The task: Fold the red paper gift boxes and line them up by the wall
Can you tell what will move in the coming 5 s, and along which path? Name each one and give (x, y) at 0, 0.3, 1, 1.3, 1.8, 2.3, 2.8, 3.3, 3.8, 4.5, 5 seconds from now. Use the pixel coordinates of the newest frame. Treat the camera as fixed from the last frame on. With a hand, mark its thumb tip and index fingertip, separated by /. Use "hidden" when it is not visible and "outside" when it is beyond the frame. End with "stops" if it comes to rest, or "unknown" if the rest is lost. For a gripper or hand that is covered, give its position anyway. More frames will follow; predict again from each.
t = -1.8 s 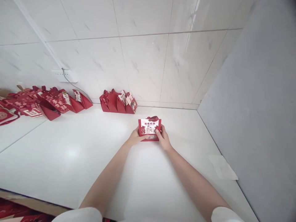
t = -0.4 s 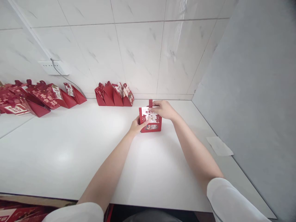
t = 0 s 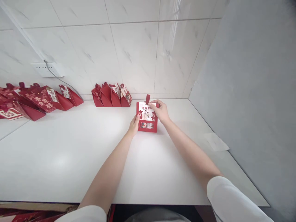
right hand: (150, 104)/(150, 106) (154, 117)/(154, 114) (157, 116)/(153, 114) (160, 115)/(154, 114) stops

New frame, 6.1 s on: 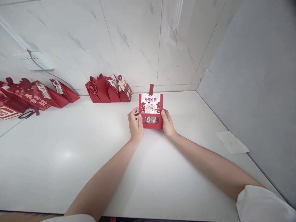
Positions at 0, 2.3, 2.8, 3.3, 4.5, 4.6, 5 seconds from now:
left hand: (140, 115)/(138, 109) (145, 116)/(148, 110) (146, 115)/(150, 109) unknown
right hand: (163, 111)/(159, 109) (159, 114)/(154, 108) (162, 112)/(157, 108) (158, 115)/(158, 112) (162, 111)/(158, 110) (162, 111)/(158, 110) (158, 115)/(160, 107)

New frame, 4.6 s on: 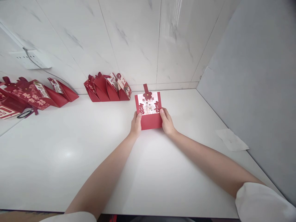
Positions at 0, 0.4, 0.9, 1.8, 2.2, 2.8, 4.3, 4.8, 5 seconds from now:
red gift box with window and white label: (149, 111) (150, 106) (147, 107) (154, 102) (152, 109) (147, 103) (147, 111) (146, 113) (146, 115)
right hand: (162, 109)/(157, 109) (157, 113)/(159, 105) (153, 118)/(153, 105) (169, 110)/(149, 112) unknown

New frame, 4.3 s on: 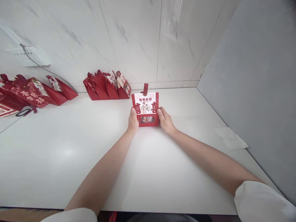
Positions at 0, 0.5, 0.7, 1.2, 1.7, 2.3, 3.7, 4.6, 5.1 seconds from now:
red gift box with window and white label: (146, 110) (146, 111) (146, 113) (151, 108) (145, 103) (154, 102) (153, 103) (149, 106) (149, 120)
left hand: (132, 108)/(140, 106) (134, 110)/(134, 102) (139, 114)/(134, 100) (153, 125)/(142, 104) (136, 110)/(144, 107) (143, 112)/(145, 105) (137, 109)/(142, 106) (139, 110)/(138, 103) (131, 112)/(124, 104)
right hand: (159, 109)/(156, 114) (156, 113)/(160, 104) (151, 119)/(153, 108) (155, 113)/(153, 106) (153, 116)/(155, 104) (161, 107)/(158, 105) (161, 106)/(158, 103) (162, 106)/(158, 107) (170, 106)/(162, 105)

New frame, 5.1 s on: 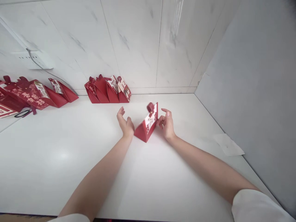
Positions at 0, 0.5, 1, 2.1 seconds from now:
red gift box with window and white label: (148, 125) (146, 125) (140, 128) (143, 131)
left hand: (130, 116)/(124, 108) (121, 101)/(131, 107) (135, 115)/(136, 115) (141, 120)/(141, 123)
right hand: (169, 112)/(161, 110) (167, 112)/(159, 117) (153, 117)/(147, 107) (139, 120)/(140, 115)

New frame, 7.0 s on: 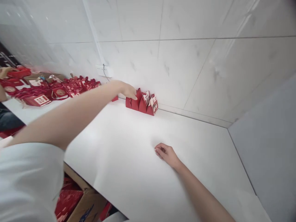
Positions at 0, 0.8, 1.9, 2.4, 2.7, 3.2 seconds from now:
red gift box with cartoon couple: (153, 105) (161, 136) (164, 136) (164, 135) (165, 136) (165, 138)
left hand: (136, 99)/(133, 94) (155, 129)/(154, 127) (163, 130)/(161, 132) (164, 129)/(161, 133) (163, 128)/(163, 130) (163, 131)/(162, 134)
right hand: (157, 148)/(156, 151) (168, 132)/(164, 132) (170, 127)/(170, 129) (168, 126)/(167, 127) (168, 131)/(166, 131) (170, 132)/(167, 134)

